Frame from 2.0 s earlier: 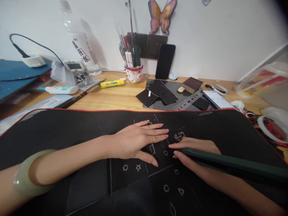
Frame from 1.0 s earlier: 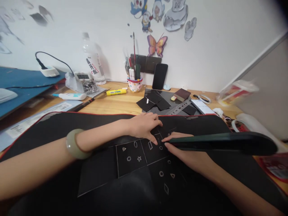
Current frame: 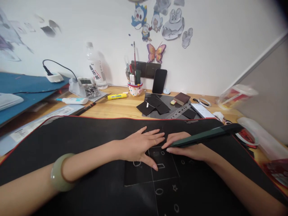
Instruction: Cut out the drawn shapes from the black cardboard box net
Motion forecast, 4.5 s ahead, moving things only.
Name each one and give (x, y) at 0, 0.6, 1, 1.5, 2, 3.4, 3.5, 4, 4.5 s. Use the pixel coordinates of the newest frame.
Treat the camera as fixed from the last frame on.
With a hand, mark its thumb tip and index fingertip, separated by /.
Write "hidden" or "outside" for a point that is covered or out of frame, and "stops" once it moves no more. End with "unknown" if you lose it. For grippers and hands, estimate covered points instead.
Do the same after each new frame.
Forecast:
dark green utility knife: (203, 137) (208, 140) (208, 139) (209, 139) (209, 138) (199, 128) (197, 126) (198, 128) (199, 128)

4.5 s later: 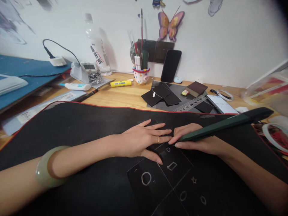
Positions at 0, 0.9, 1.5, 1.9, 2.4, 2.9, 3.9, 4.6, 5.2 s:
black cardboard box net with drawn shapes: (173, 164) (173, 164) (173, 164) (173, 164) (173, 163) (180, 156) stops
dark green utility knife: (221, 127) (244, 153) (244, 152) (250, 155) (242, 144) (236, 139) (240, 144) (238, 126) (238, 125)
right hand: (177, 146)/(170, 145) (176, 148)/(170, 145) (178, 147)/(171, 145) (179, 148)/(172, 146) (178, 149)/(170, 148) (179, 150)/(169, 147) (180, 147)/(174, 146) (198, 121)/(193, 118) (198, 121)/(194, 119)

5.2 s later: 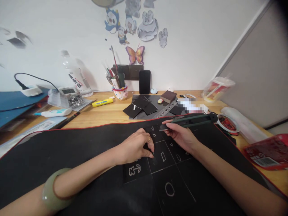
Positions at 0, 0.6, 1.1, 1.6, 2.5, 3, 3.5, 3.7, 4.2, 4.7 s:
black cardboard box net with drawn shapes: (160, 156) (160, 156) (160, 156) (160, 156) (157, 156) (165, 163) (126, 103) (132, 102) (140, 103) (142, 104)
dark green utility knife: (190, 121) (189, 122) (187, 122) (189, 123) (217, 129) (209, 138) (204, 137) (173, 150) (160, 153) (160, 153)
left hand: (153, 157)/(152, 152) (153, 157)/(152, 153) (151, 152)/(152, 154) (147, 141)/(147, 143) (143, 151)/(142, 133) (154, 149)/(153, 139) (123, 105)/(124, 105) (124, 103)/(127, 104) (128, 105)/(134, 105) (128, 104)/(136, 106)
right hand: (167, 124)/(164, 123) (167, 124)/(164, 123) (166, 125)/(163, 123) (164, 128)/(161, 127) (177, 117)/(171, 112) (181, 117)/(176, 113) (183, 117)/(180, 109) (177, 130)/(165, 124) (172, 128)/(165, 122) (171, 128)/(165, 125)

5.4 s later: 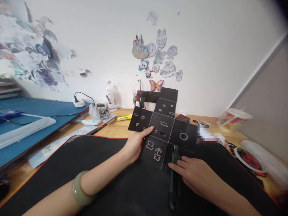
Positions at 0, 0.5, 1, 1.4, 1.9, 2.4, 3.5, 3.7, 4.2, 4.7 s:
black cardboard box net with drawn shapes: (162, 127) (165, 155) (161, 173) (162, 173) (162, 173) (162, 173) (162, 173) (162, 173) (162, 173) (162, 177)
dark green utility knife: (175, 178) (220, 162) (236, 139) (209, 161) (193, 156) (192, 155) (199, 153) (208, 152) (214, 162) (214, 167)
left hand: (155, 127)/(155, 126) (160, 149)/(158, 148) (157, 147)/(156, 132) (154, 178)/(160, 181) (153, 180)/(157, 186) (154, 179)/(159, 183) (156, 174)/(158, 170) (148, 184)/(159, 173) (144, 181)/(152, 172) (158, 213)/(164, 175)
right hand: (184, 172)/(169, 165) (207, 149)/(205, 143) (224, 143)/(225, 133) (186, 160)/(185, 157) (183, 155)/(181, 155) (184, 154)/(181, 153) (188, 151)/(186, 147) (185, 151)/(189, 147) (177, 161)/(177, 162) (174, 164)/(174, 163)

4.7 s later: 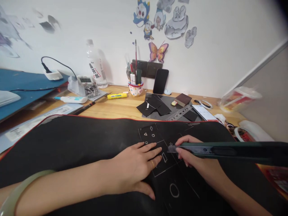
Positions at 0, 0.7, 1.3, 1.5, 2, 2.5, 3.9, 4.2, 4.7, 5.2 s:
dark green utility knife: (230, 152) (221, 157) (219, 162) (219, 164) (220, 171) (215, 176) (222, 180) (223, 174) (218, 183) (217, 184)
left hand: (158, 196)/(164, 156) (153, 159)/(156, 142) (157, 180)/(164, 144) stops
right hand: (176, 146)/(176, 146) (173, 145)/(173, 143) (172, 153)/(170, 150) (171, 154)/(170, 153) (172, 155)/(169, 154) (169, 153)/(166, 150) (171, 156)/(170, 156) (170, 153)/(167, 150) (171, 156)/(168, 145) unknown

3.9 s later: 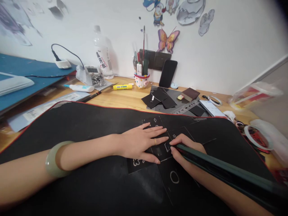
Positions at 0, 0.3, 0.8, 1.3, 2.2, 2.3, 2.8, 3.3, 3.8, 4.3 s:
dark green utility knife: (226, 172) (228, 167) (221, 174) (220, 175) (219, 177) (219, 177) (218, 176) (217, 176) (217, 175) (218, 174)
right hand: (173, 146)/(172, 146) (173, 143)/(170, 140) (174, 146)/(171, 136) unknown

